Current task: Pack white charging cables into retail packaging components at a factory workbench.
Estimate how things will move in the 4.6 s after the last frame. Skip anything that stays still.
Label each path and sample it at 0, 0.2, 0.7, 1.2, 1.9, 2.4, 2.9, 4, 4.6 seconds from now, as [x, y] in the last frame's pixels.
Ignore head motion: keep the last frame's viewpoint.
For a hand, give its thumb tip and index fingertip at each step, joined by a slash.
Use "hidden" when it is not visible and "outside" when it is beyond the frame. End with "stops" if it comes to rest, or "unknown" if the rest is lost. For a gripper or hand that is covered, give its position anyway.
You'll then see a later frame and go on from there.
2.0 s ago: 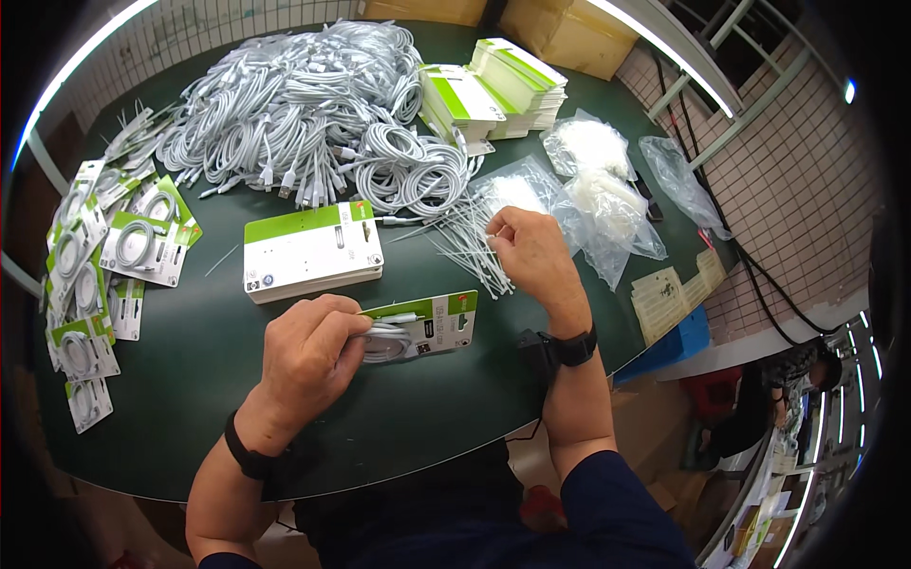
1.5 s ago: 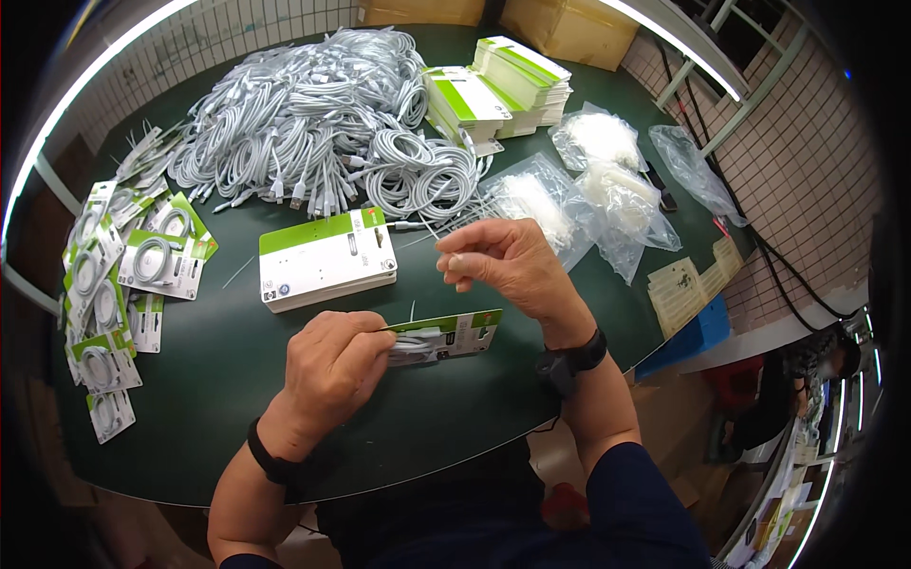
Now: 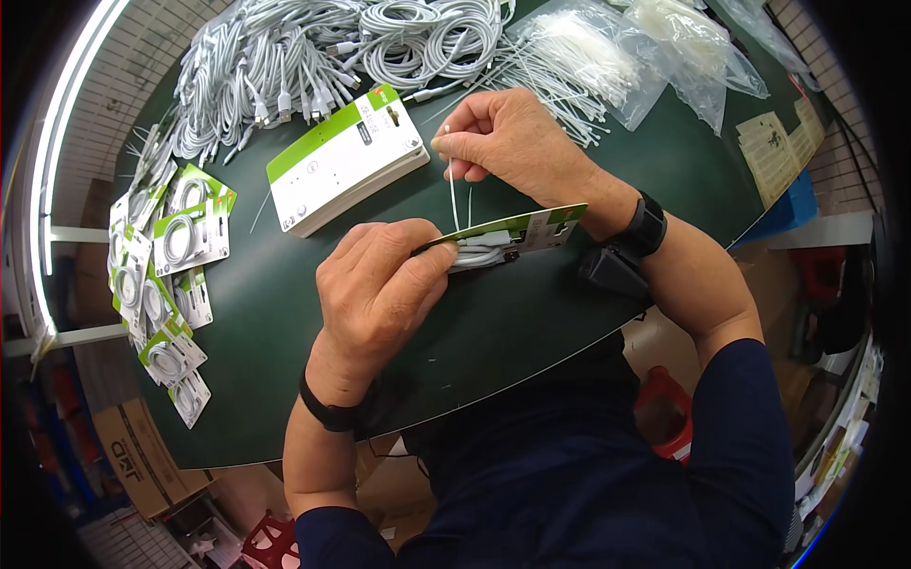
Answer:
green and white retail card with coiled cable: [488, 243] [489, 244] [488, 240] [494, 238] [473, 246] [483, 254] [484, 260] [474, 260] [465, 254]
white zip tie: [453, 188] [452, 201] [483, 258] [487, 245] [424, 189] [422, 203] [430, 198] [426, 206] [431, 230]
left hand: [437, 262]/[444, 250] [431, 258]/[442, 250] [440, 256]/[446, 245] [448, 258]/[450, 254] [432, 245]/[428, 229] [437, 244]/[432, 228] [438, 248]/[433, 236] [438, 247]/[436, 235] [423, 242]/[440, 212]
right hand: [437, 144]/[440, 149] [434, 156]/[438, 160] [439, 216]/[432, 207] [446, 225]/[430, 213] [452, 200]/[433, 186] [428, 206]/[432, 198] [430, 189]/[434, 183] [430, 201]/[409, 193] [463, 259]/[431, 257]

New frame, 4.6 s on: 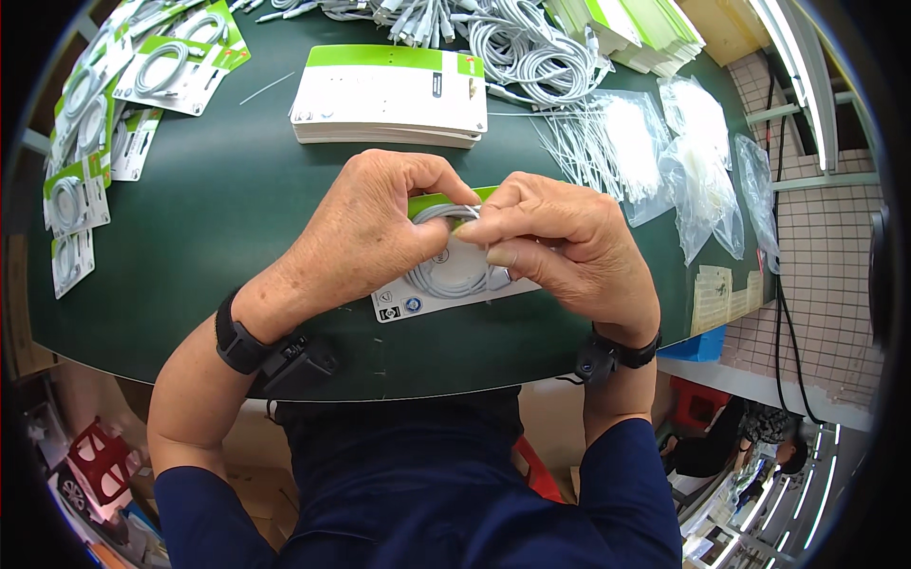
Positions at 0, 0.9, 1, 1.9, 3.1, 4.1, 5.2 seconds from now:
green and white retail card with coiled cable: [468, 252] [465, 242] [463, 241] [461, 246] [467, 244] [489, 239] [481, 260]
white zip tie: [474, 215] [474, 210] [473, 209] [473, 213] hidden [428, 209] [458, 196]
left hand: [437, 219]/[464, 201] [429, 213]/[463, 192] [430, 213]/[462, 192] [426, 220]/[455, 197] [425, 217]/[445, 204] [415, 212]/[454, 194] [420, 244]/[480, 221]
right hand: [485, 258]/[464, 240] [485, 233]/[480, 244] [484, 233]/[480, 244] [478, 233]/[470, 237] [468, 222]/[455, 191] [495, 244]/[471, 199] [478, 186]/[484, 182]

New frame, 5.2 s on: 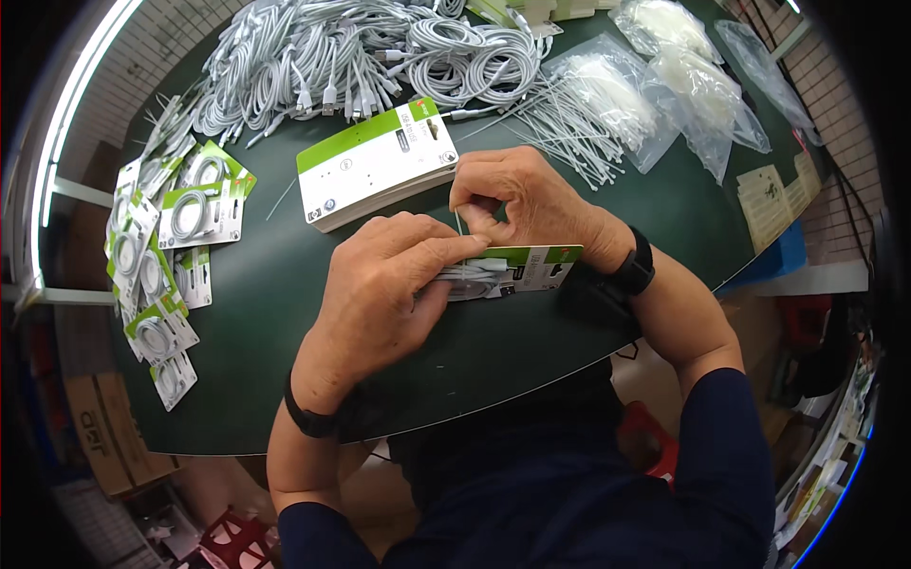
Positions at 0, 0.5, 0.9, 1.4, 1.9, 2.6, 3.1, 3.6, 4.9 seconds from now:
green and white retail card with coiled cable: [491, 273] [499, 267] [489, 266] [476, 257] [445, 214] [433, 204] [436, 211] [358, 190] [376, 185]
white zip tie: [458, 225] [463, 224] [464, 216] [460, 216] hidden hidden hidden hidden [361, 112]
left hand: [437, 279]/[473, 242] [464, 284]/[478, 250] [449, 270]/[469, 231] [451, 256]/[449, 225] [425, 212]/[352, 145] [403, 206]/[390, 166] [413, 214]/[412, 184] [335, 227]/[317, 192] [386, 223]/[357, 188]
right hand: [472, 208]/[473, 203] [481, 208]/[481, 202] [487, 212]/[482, 204] [474, 231]/[443, 188] [470, 217]/[462, 181] [458, 207]/[460, 179] [487, 171]/[483, 146] [530, 137]/[542, 126] [544, 114]/[550, 118]

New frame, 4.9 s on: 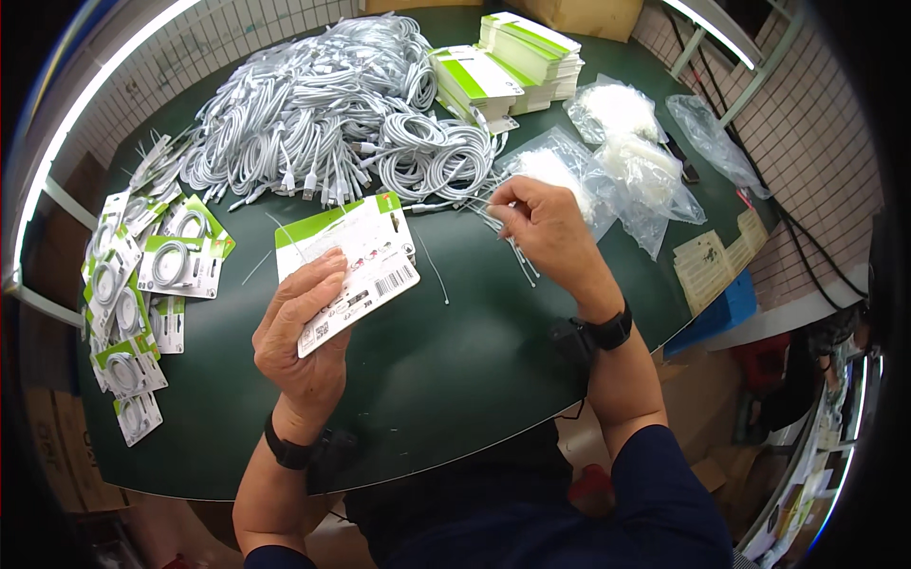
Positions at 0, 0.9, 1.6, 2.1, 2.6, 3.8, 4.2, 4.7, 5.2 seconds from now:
green and white retail card with coiled cable: [349, 273] [370, 279] [364, 282] [374, 292] [389, 319] [400, 334] [401, 334] [396, 323] [387, 306]
white zip tie: [342, 211] [380, 229] [390, 230] [395, 241] [411, 271] hidden hidden hidden hidden
white zip tie: [498, 216] [494, 270] [463, 301] [456, 314] [446, 328] [386, 321] [395, 317] [402, 294] [390, 309]
left hand: [355, 305]/[334, 274] [396, 311]/[368, 305] [399, 321]/[374, 317] [406, 329]/[382, 322] [412, 354]/[399, 352] [365, 282]/[369, 281] [370, 279]/[376, 275] [389, 297]/[383, 270] [376, 295]/[369, 264]
right hand: [491, 212]/[496, 215] [457, 268]/[459, 260] [431, 310]/[427, 303] [422, 321]/[424, 311] [431, 341]/[426, 333] [420, 321]/[391, 322] [415, 312]/[398, 313] [405, 295]/[405, 293] [404, 314]/[407, 314]

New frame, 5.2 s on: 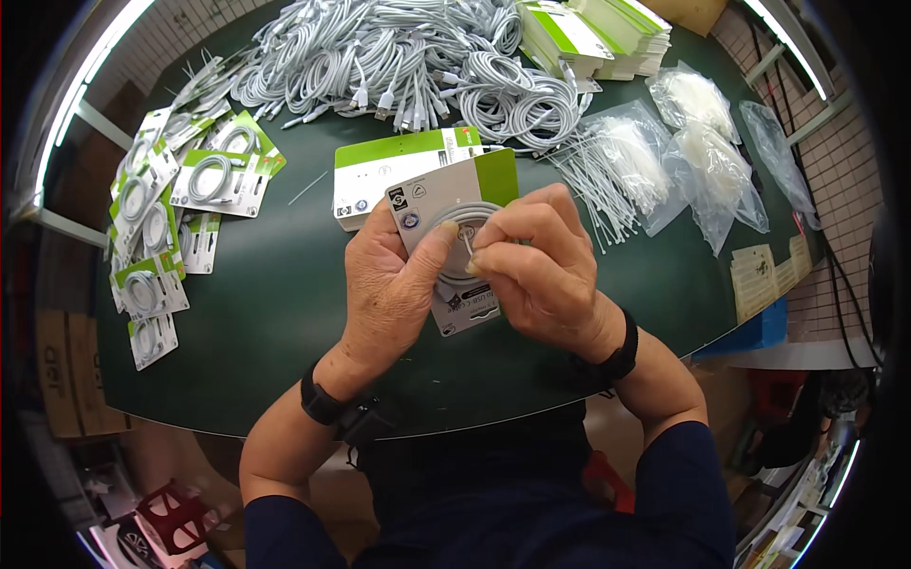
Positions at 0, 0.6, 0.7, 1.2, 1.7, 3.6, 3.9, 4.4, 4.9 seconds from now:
green and white retail card with coiled cable: [460, 245] [458, 241] [458, 242] [464, 249] [470, 258] hidden hidden [478, 268] [498, 264]
white zip tie: [468, 248] [471, 255] [471, 254] [473, 259] [472, 270] [497, 267] [497, 270] [487, 250] [509, 261]
right hand: [480, 256]/[489, 256] [480, 306]/[498, 306] [479, 301]/[498, 300] [475, 304]/[489, 302] [485, 276]/[485, 265] [504, 247]/[503, 242] [502, 252]/[503, 246] [505, 234]/[495, 229] [519, 245]/[504, 242]

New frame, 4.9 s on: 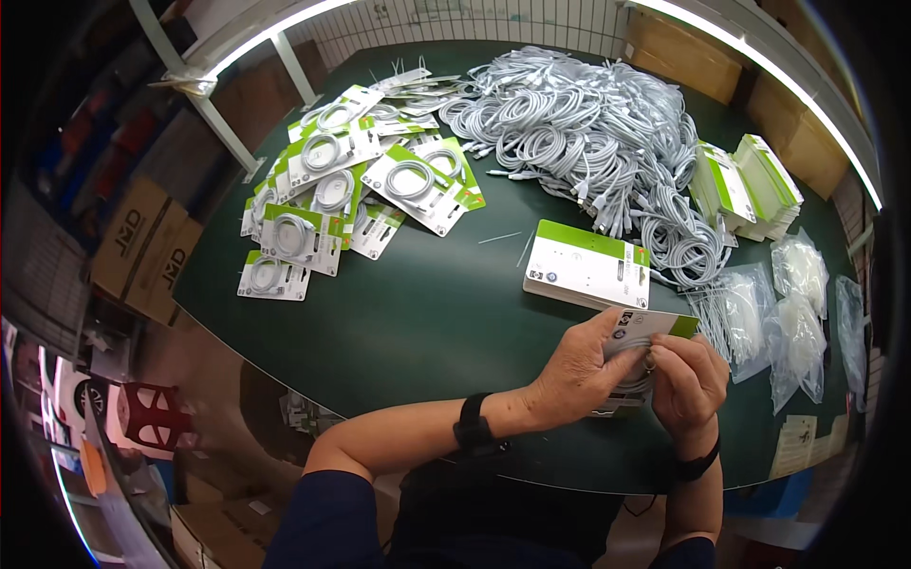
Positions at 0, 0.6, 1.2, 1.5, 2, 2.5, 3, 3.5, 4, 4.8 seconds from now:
green and white retail card with coiled cable: [638, 363] [641, 371] [649, 395] [625, 380] [629, 385] [627, 337] [644, 333] [647, 327] [635, 331] [597, 284]
white zip tie: [649, 363] [652, 346] [654, 331] [640, 318] [669, 323] [640, 295] [659, 292] [659, 289] [651, 296] hidden
left hand: [639, 351]/[644, 323] [645, 365]/[652, 330] [644, 386]/[656, 355] [634, 375]/[639, 344] [639, 365]/[636, 335] [620, 315]/[599, 254] [628, 355]/[629, 285] [623, 352]/[648, 312] [617, 359]/[638, 346] [574, 304]/[582, 293]
right hand: [657, 354]/[655, 348] [691, 325]/[693, 318] [661, 344]/[670, 350] [646, 321]/[659, 326] [672, 306]/[676, 306] [658, 313]/[642, 307] [677, 311]/[664, 301] [673, 313]/[666, 306] [660, 325]/[659, 310] [680, 327]/[666, 302]

